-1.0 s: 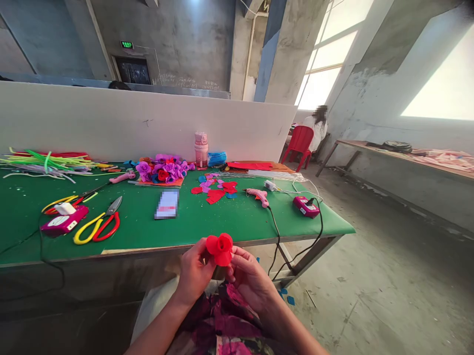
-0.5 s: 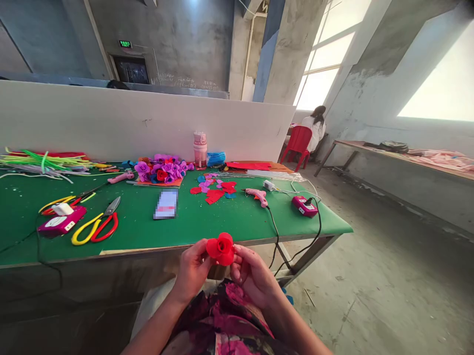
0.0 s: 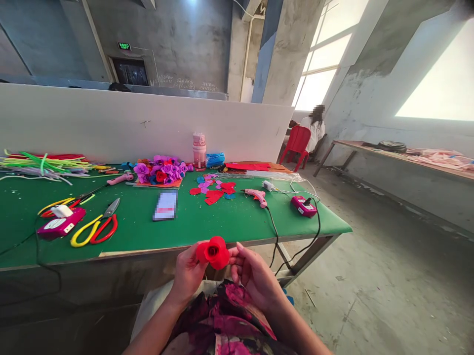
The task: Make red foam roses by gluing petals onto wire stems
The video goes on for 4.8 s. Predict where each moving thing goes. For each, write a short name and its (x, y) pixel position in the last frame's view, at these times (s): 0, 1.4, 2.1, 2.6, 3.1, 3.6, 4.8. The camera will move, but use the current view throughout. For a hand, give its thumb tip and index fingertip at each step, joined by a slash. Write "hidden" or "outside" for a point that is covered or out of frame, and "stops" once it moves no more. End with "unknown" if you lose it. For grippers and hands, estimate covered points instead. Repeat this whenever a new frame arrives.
red foam rose on wire stem: (214, 252) (220, 268) (221, 266) (220, 255) (217, 250) (220, 251) (205, 185)
left hand: (213, 254)/(214, 248) (218, 264)/(228, 263) (220, 263)/(226, 265) (221, 258)/(223, 255) (219, 253)/(218, 248) (221, 255)/(218, 252) (215, 193)/(210, 192)
right hand: (237, 244)/(226, 256) (231, 260)/(234, 269) (229, 261)/(237, 269) (242, 242)/(240, 256) (227, 259)/(222, 255) (227, 260)/(224, 251) (228, 193)/(227, 194)

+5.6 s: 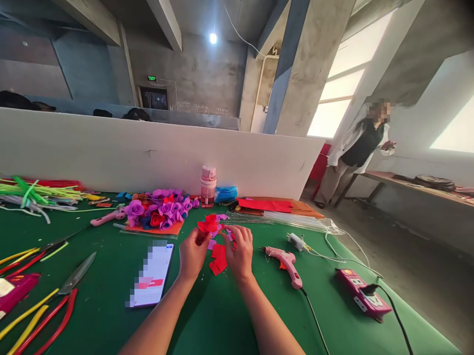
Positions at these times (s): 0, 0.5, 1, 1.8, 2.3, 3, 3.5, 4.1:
red foam rose on wire stem: (210, 226) (216, 231) (216, 236) (205, 239) (207, 237) (207, 235) (208, 233) (202, 222)
left hand: (212, 235)/(209, 236) (218, 241)/(218, 240) (218, 243)/(220, 244) (209, 239)/(207, 243) (205, 240)/(203, 245) (205, 240)/(204, 242) (213, 237)/(211, 238) (205, 230)/(204, 226)
right hand: (227, 235)/(224, 229) (226, 238)/(223, 230) (227, 236)/(223, 232) (219, 239)/(216, 246) (223, 238)/(221, 243) (220, 238)/(218, 244) (216, 247)/(212, 242) (229, 244)/(226, 245)

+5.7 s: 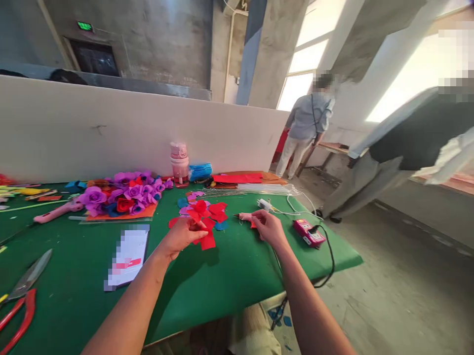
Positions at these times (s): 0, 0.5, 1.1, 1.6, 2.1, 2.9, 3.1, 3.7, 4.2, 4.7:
red foam rose on wire stem: (198, 211) (206, 223) (207, 227) stops
pink hot glue gun: (253, 218) (254, 222) (244, 235) (227, 243) (225, 243) (224, 243) (226, 242) (223, 242) (229, 241) (228, 242)
red foam petal: (208, 241) (208, 241) (208, 241) (205, 251) stops
left hand: (208, 232)/(204, 232) (207, 241)/(203, 241) (204, 247)/(204, 246) stops
right hand: (251, 218)/(250, 219) (255, 223)/(261, 232) (247, 243)/(248, 249) (230, 254)/(227, 250) (228, 254)/(229, 257) (227, 254)/(229, 257) (229, 253)/(232, 257) (227, 254)/(226, 254) (231, 251)/(232, 253) (231, 253)/(231, 254)

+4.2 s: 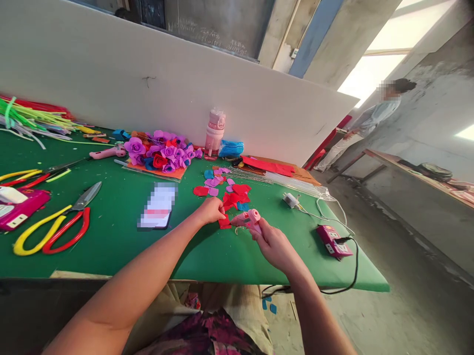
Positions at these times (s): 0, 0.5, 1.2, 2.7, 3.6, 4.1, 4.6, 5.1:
red foam rose on wire stem: (229, 200) (229, 200) (229, 200) (216, 171) (218, 185) (218, 177) (229, 184) (232, 184)
pink hot glue gun: (250, 220) (248, 220) (246, 220) (282, 214) stops
red foam petal: (224, 223) (224, 222) (223, 223) (221, 192) (245, 176) stops
left hand: (222, 219)/(222, 219) (224, 219)/(222, 219) (223, 219)/(222, 218) (223, 187)/(219, 187) (224, 186)/(225, 189) (230, 185)/(228, 186) (229, 190)/(228, 194) (226, 189)/(226, 196)
right hand: (252, 228)/(251, 231) (252, 230)/(250, 232) (249, 231)/(246, 229) (226, 191)/(223, 194) (251, 179)/(245, 180) (246, 179)/(239, 179) (244, 180)/(236, 181) (244, 180)/(238, 183)

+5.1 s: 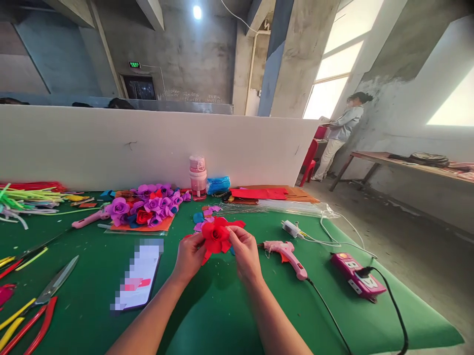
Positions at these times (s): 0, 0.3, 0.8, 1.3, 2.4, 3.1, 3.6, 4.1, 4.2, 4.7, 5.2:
red foam rose on wire stem: (216, 234) (215, 235) (217, 237) (219, 238) (213, 221) (216, 226) (216, 227) (213, 226) stops
left hand: (211, 240)/(214, 247) (210, 241)/(215, 246) (211, 242)/(217, 244) (213, 244)/(219, 247) (219, 237)/(218, 242) (221, 239)/(219, 247) (222, 239)/(220, 249) (209, 231)/(211, 231) (209, 231)/(212, 230) (209, 234)/(209, 228) (209, 233)/(208, 228)
right hand: (226, 229)/(221, 232) (225, 228)/(222, 236) (227, 227)/(224, 237) (228, 226)/(221, 240) (220, 234)/(221, 235) (219, 236)/(216, 238) (213, 237)/(213, 238) (213, 236)/(211, 234) (212, 237)/(210, 235) (213, 236)/(218, 234) (212, 236)/(217, 232)

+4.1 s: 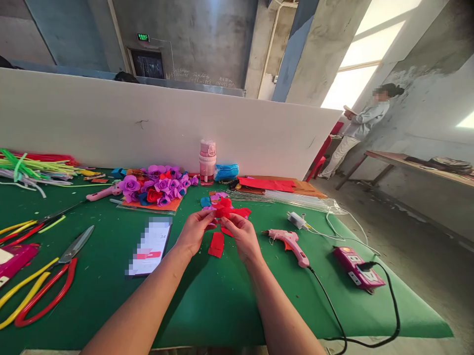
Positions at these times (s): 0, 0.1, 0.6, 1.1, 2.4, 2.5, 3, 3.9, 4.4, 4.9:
red foam rose on wire stem: (223, 208) (222, 208) (222, 208) (221, 207) (222, 208) (223, 208) (228, 216) (215, 226) (223, 230) (229, 214)
left hand: (219, 212)/(220, 213) (219, 213)/(221, 212) (219, 215)/(219, 210) (219, 214)/(218, 209) (219, 216)/(219, 210) (219, 216)/(219, 210) (218, 219)/(217, 213) (212, 212)/(214, 216) (199, 201)/(208, 204) (218, 205)/(222, 208)
right hand: (223, 218)/(220, 216) (222, 218)/(219, 216) (223, 218)/(227, 216) (223, 218)/(226, 214) (227, 216)/(227, 218) (227, 216)/(226, 216) (225, 223)/(224, 213) (227, 228)/(216, 219) (225, 226)/(220, 219) (226, 219)/(229, 214)

